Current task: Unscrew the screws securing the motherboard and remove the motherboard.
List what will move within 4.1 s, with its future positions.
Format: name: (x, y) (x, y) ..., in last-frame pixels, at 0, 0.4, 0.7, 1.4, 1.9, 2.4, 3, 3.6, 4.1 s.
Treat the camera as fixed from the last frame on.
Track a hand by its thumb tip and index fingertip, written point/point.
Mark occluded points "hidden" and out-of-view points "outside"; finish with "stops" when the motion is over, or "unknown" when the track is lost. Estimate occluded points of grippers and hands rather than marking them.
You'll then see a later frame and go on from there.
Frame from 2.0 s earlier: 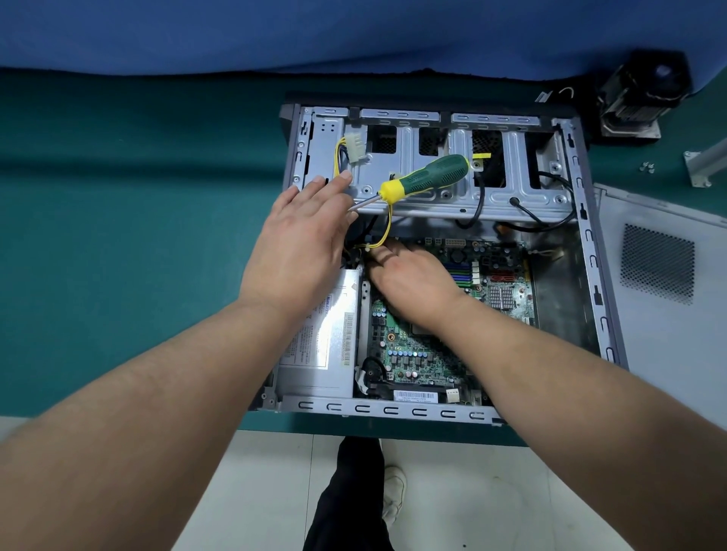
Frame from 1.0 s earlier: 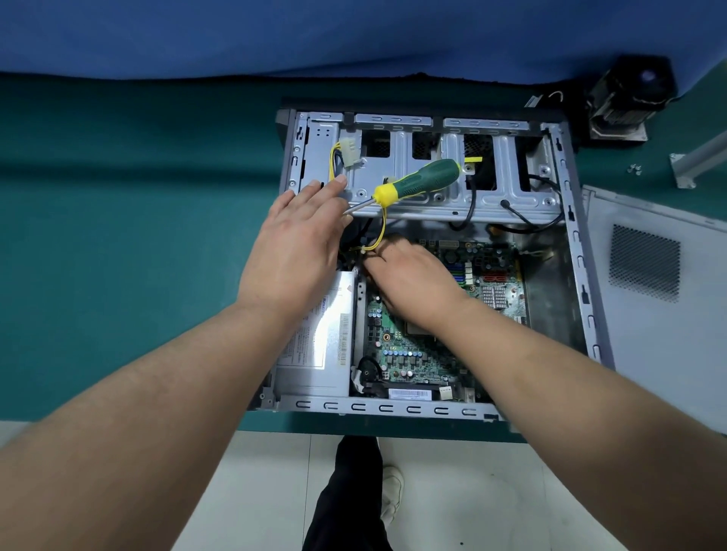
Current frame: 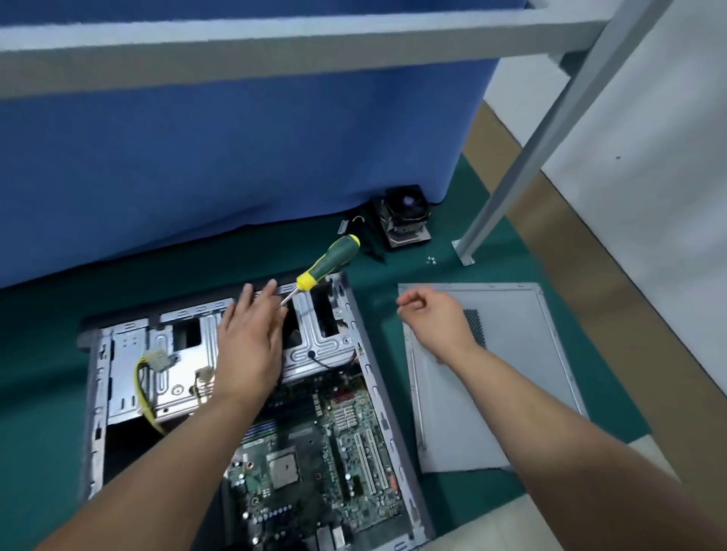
green and yellow screwdriver: (315, 274) (318, 284) (317, 284) (326, 331) (351, 388) (338, 399) (337, 401) (333, 413) (319, 411)
left hand: (279, 314)/(280, 300) (283, 314)/(286, 317) (284, 317)/(287, 319) (281, 380)/(288, 343) (211, 447)/(219, 409) (208, 452)/(211, 400) stops
right hand: (403, 311)/(398, 310) (374, 286)/(367, 282) (378, 283)/(365, 279) (332, 317)/(354, 284) (345, 378)/(358, 340) (331, 396)/(341, 365) (330, 398)/(341, 370) (344, 423)/(323, 419) (325, 416)/(310, 396)

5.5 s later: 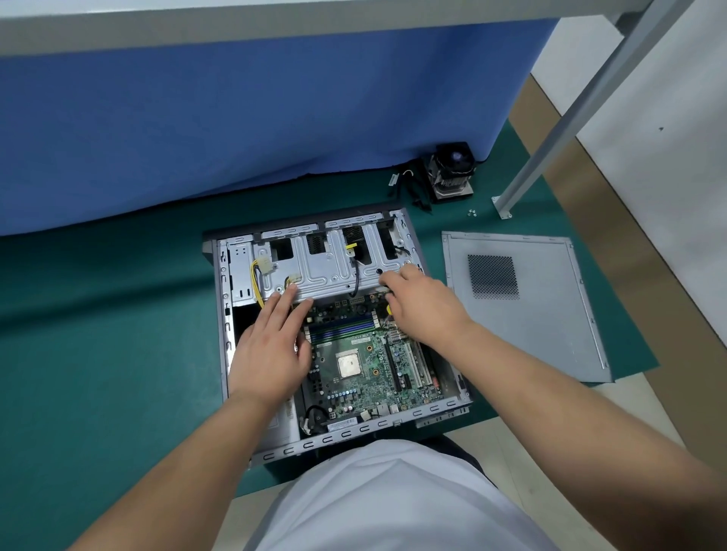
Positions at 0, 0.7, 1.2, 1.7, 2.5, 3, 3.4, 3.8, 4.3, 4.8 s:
green and yellow screwdriver: (391, 307) (396, 307) (400, 306) (398, 306) (392, 310) (400, 301) (399, 305) (398, 305) (406, 302) (409, 297)
left hand: (303, 337)/(305, 300) (303, 338)/(305, 300) (302, 338)/(305, 301) (302, 338)/(304, 301) (301, 338)/(305, 301) (301, 338)/(305, 301) (301, 336)/(305, 301) (300, 337)/(304, 301) (304, 339)/(306, 306) (364, 334)/(358, 320)
right hand: (392, 298)/(382, 282) (407, 308)/(384, 291) (411, 309)/(390, 289) (409, 306)/(389, 287) (392, 300)/(394, 287) (398, 302)/(393, 287) (407, 306)/(398, 295) (405, 305)/(398, 294) (410, 298)/(408, 285) (420, 278)/(428, 263)

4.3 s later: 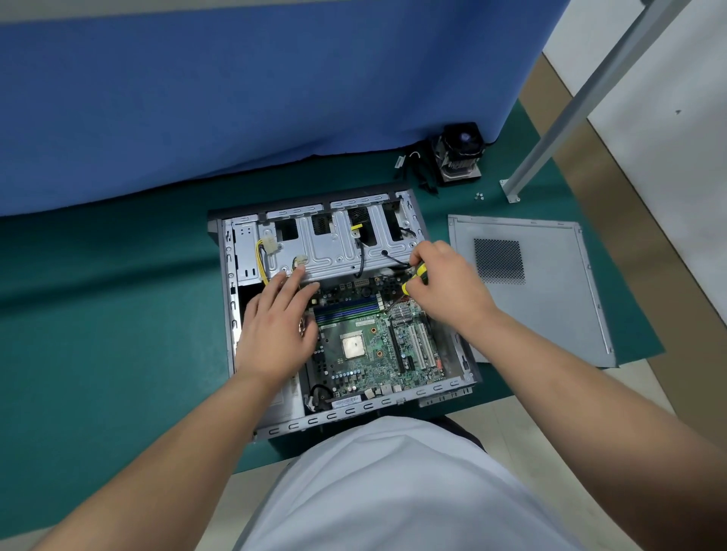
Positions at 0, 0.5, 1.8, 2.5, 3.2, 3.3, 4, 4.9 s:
green and yellow screwdriver: (411, 283) (415, 277) (403, 265) (408, 262) (424, 246) (443, 223) (429, 199) (461, 212)
small silver screw: hidden (365, 311) hidden hidden hidden hidden hidden (437, 191)
left hand: (309, 318)/(312, 285) (369, 314)/(363, 301) (376, 270)/(389, 266) (392, 271)/(409, 266) (404, 249)/(417, 241) (401, 232)/(415, 226) (370, 210)/(368, 184) (355, 243)/(361, 225)
right hand: (416, 278)/(414, 265) (427, 257)/(435, 242) (380, 280)/(389, 272) (394, 275)/(394, 267) (412, 254)/(421, 253) (425, 233)/(439, 238) (427, 209)/(428, 207) (446, 174)/(444, 183)

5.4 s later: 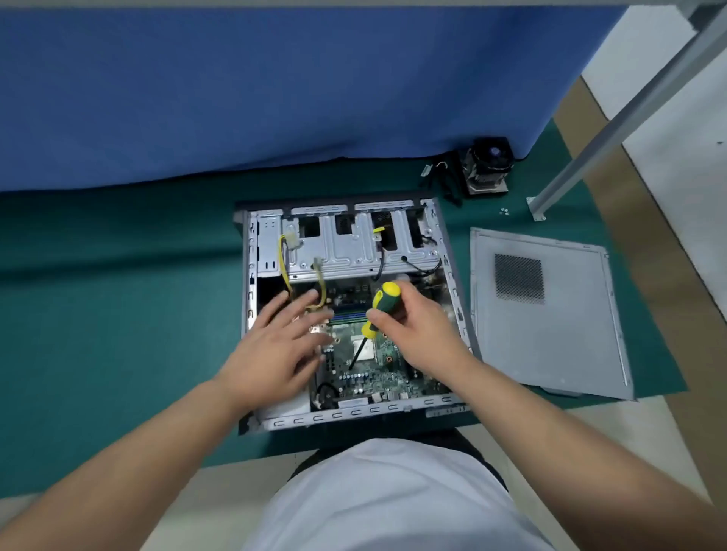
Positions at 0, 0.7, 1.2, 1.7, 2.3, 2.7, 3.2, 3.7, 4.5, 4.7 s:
green and yellow screwdriver: (375, 320) (370, 342) (353, 356) (345, 363) (330, 381) (333, 373) (323, 382) (326, 380) (328, 378) (341, 360)
black power cable: (327, 392) (326, 389) (324, 363) (319, 364) (309, 368) (300, 372) stops
left hand: (320, 362)/(328, 353) (323, 376)/(319, 376) (322, 321)/(316, 324) (320, 320)/(311, 324) (319, 318)/(315, 319) (288, 348)/(285, 320) stops
right hand: (369, 310)/(379, 303) (366, 328)/(376, 324) (353, 353)/(359, 341) (345, 366)/(349, 348) (333, 385)/(317, 371) (320, 381)/(333, 357) (320, 381)/(326, 356) (334, 388)/(322, 367) (330, 370)/(324, 357) (334, 363)/(331, 345)

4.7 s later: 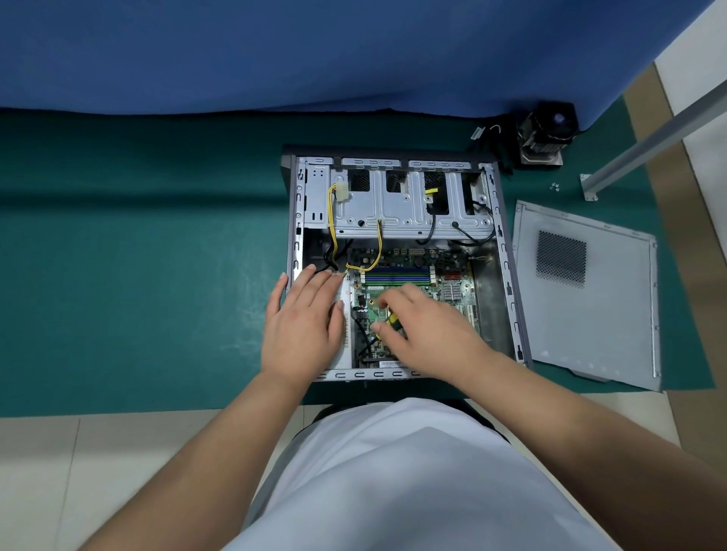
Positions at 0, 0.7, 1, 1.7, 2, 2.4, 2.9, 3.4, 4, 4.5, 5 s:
green and yellow screwdriver: (391, 320) (396, 330) (400, 326) (479, 280) (509, 262) (521, 244) (597, 207) (530, 216) (541, 202) (513, 176) (501, 180)
small silver screw: hidden hidden (360, 353) (398, 301) (414, 274) (432, 266) (462, 243) (498, 216) hidden hidden hidden
left hand: (334, 301)/(334, 275) (333, 302)/(335, 276) (332, 302)/(335, 276) (389, 278)/(407, 266) (407, 286)/(424, 270) (426, 271)/(437, 265) (463, 239)/(460, 247) (504, 209)/(510, 216) (510, 168)/(523, 188) (453, 177)/(446, 144) (452, 182)/(445, 145)
right hand: (384, 322)/(380, 305) (415, 328)/(400, 323) (418, 324)/(404, 319) (510, 277)/(506, 267) (548, 261)/(538, 250) (555, 230)/(552, 219) (551, 198)/(554, 199) (498, 219)/(501, 209) (527, 204)/(530, 197) (509, 189)/(507, 189) (495, 189)/(496, 188)

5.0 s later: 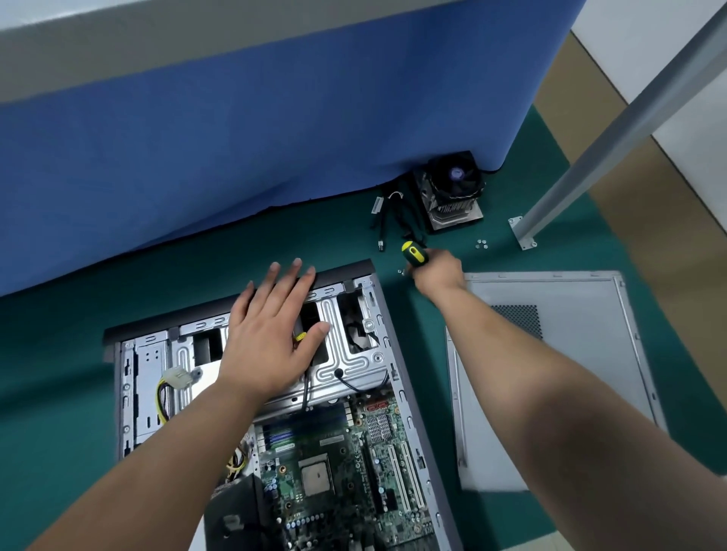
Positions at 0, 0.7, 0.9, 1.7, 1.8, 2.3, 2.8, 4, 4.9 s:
green and yellow screwdriver: (416, 255) (424, 373) (386, 416) (391, 537) (391, 546) (392, 542) (395, 541) outside outside
left hand: (322, 317)/(306, 269) (415, 462)/(426, 444) (361, 478)/(372, 494) (259, 469)/(253, 415) (256, 468)/(254, 415) (251, 469)/(253, 417) (249, 470)/(252, 418) stops
right hand: (411, 269)/(414, 264) (412, 316)/(406, 311) (378, 380)/(403, 337) (373, 540)/(376, 492) (374, 546)/(377, 497) (376, 535)/(381, 490) (380, 533)/(387, 492) outside outside

